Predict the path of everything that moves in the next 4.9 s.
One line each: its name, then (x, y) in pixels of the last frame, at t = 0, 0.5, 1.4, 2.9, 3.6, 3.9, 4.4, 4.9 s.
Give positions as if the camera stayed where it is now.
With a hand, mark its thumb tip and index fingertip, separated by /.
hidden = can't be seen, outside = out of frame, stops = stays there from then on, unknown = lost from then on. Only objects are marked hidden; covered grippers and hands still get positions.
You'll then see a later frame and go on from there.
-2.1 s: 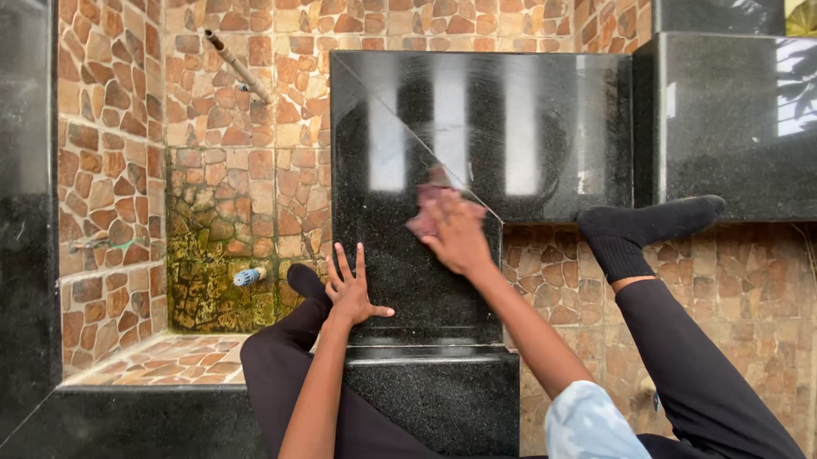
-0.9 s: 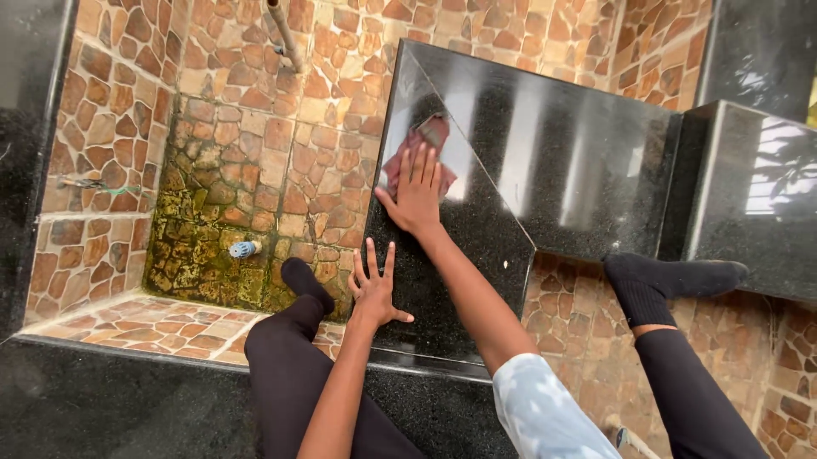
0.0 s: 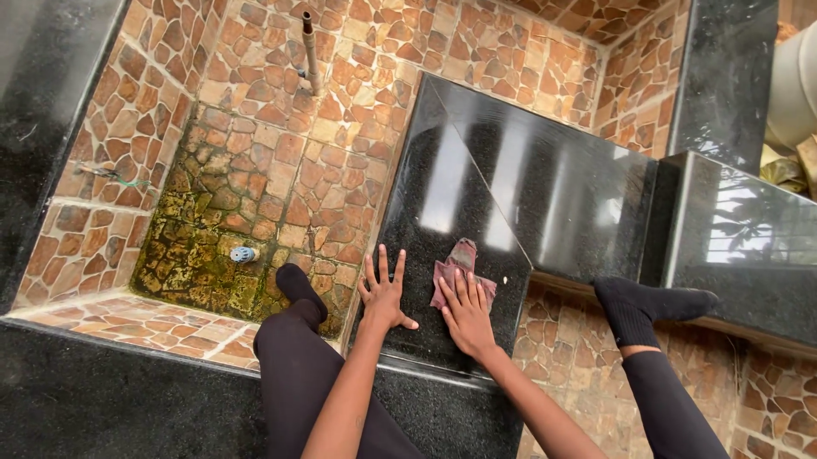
pink cleaning cloth: (463, 278) (429, 134) (632, 184) (595, 260) (598, 186) (521, 216) (575, 271) (506, 267)
left hand: (415, 327)/(402, 250) (420, 326)/(406, 251) (393, 325)/(377, 245) (370, 330)/(355, 252) (378, 331)/(360, 250) (360, 322)/(351, 242) stops
right hand: (444, 308)/(443, 278) (407, 157)/(409, 128) (618, 189)/(641, 176) (573, 255)/(606, 251) (567, 178)/(600, 167) (491, 220)/(513, 196) (548, 264)/(578, 256) (457, 267)/(500, 257)

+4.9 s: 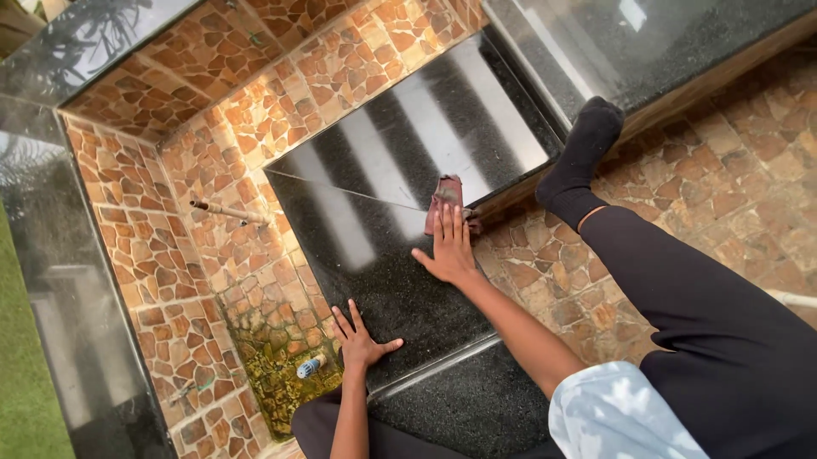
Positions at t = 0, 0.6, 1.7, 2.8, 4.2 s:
pink cleaning cloth: (449, 212) (469, 296) (449, 194) (395, 300) (299, 162)
left hand: (402, 344)/(347, 301) (416, 337)/(359, 301) (367, 297)/(376, 295) (356, 305)/(350, 302) (371, 285)/(343, 285)
right hand: (414, 250)/(440, 209) (453, 348)/(459, 311) (449, 217)/(439, 186) (398, 331)/(376, 311) (285, 186)/(272, 160)

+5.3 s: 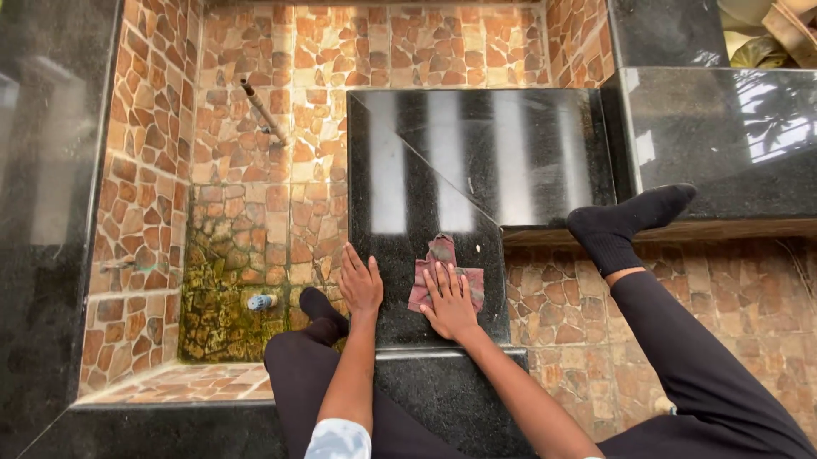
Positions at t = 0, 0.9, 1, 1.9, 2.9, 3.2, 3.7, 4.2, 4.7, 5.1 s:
pink cleaning cloth: (446, 280) (436, 125) (433, 115) (454, 258) (474, 150) (461, 244) (461, 192) (467, 103) (484, 211) (496, 215)
left hand: (371, 258)/(346, 243) (387, 249)/(362, 234) (388, 251)/(362, 236) (383, 250)/(356, 235) (381, 249)/(356, 235) (383, 252)/(358, 237) (385, 254)/(358, 239) (385, 251)/(358, 235) (380, 247)/(354, 230) (382, 253)/(355, 238)
right hand: (421, 306)/(427, 269) (408, 145)/(422, 111) (404, 135)/(420, 103) (440, 278)/(434, 253) (454, 165)/(467, 137) (444, 266)/(451, 235) (449, 213)/(456, 182) (451, 118)/(465, 92) (464, 231)/(476, 199) (479, 238)/(488, 206)

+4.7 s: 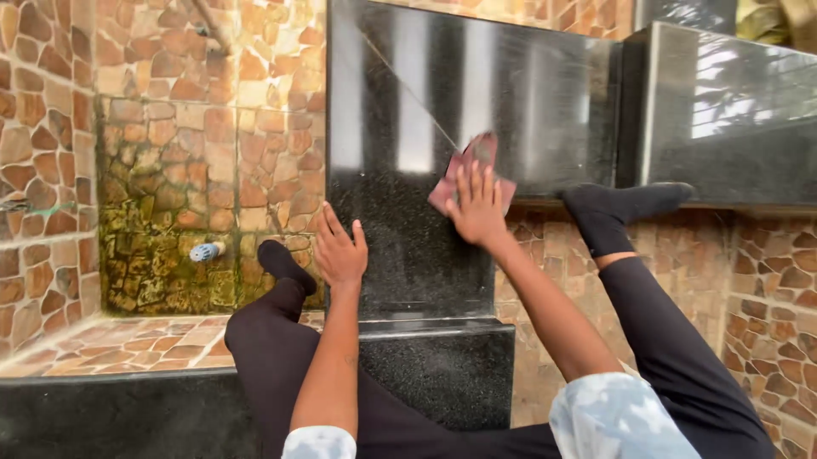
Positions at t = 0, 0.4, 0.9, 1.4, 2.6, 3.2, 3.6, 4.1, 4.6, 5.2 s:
pink cleaning cloth: (471, 181) (483, 186) (550, 79) hidden (579, 167) (461, 230) (463, 239) (561, 118) (476, 89) (496, 125)
left hand: (355, 221)/(324, 202) (357, 228)/(325, 211) (358, 216)/(326, 196) (356, 215)/(327, 192) (356, 232)/(323, 213) (352, 239)/(320, 220) (355, 239)/(324, 222) (360, 237)/(328, 218) (352, 240)/(321, 221) (360, 244)/(328, 224)
right hand: (448, 202)/(463, 167) (463, 211)/(474, 176) (530, 96)/(552, 70) unknown

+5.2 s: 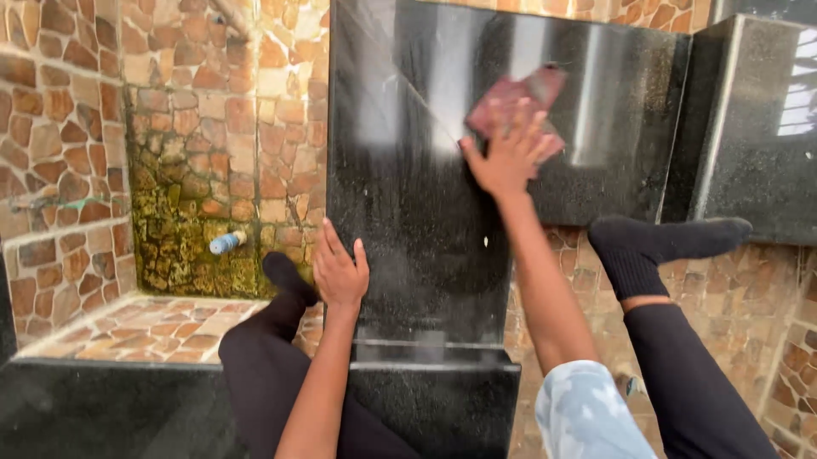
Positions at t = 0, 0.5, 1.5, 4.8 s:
pink cleaning cloth: (516, 115) (436, 285) (470, 265) (393, 286)
left hand: (357, 243)/(324, 222) (354, 257)/(320, 236) (351, 331)/(325, 308) unknown
right hand: (465, 142)/(500, 102) (408, 326)/(412, 280) (429, 279)/(450, 244) (379, 305)/(375, 281)

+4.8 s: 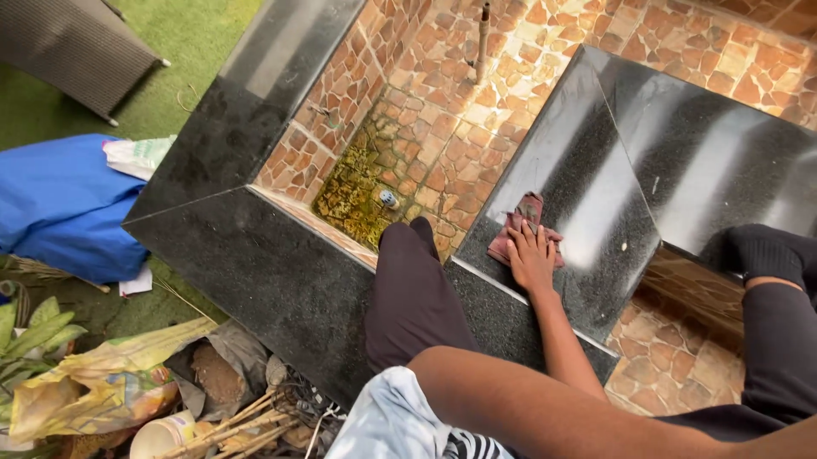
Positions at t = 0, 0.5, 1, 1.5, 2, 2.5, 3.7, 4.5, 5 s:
pink cleaning cloth: (526, 235) (515, 229) (574, 212) (546, 157) (606, 238) (522, 221) (576, 69) (710, 141) (537, 146)
right hand: (508, 243)/(511, 227) (496, 243)/(501, 224) (552, 218)/(573, 196) (525, 168)/(538, 143) (585, 247)/(594, 221) (501, 238)/(496, 213) (554, 74)/(570, 51) (672, 144)/(700, 138) (522, 159)/(527, 140)

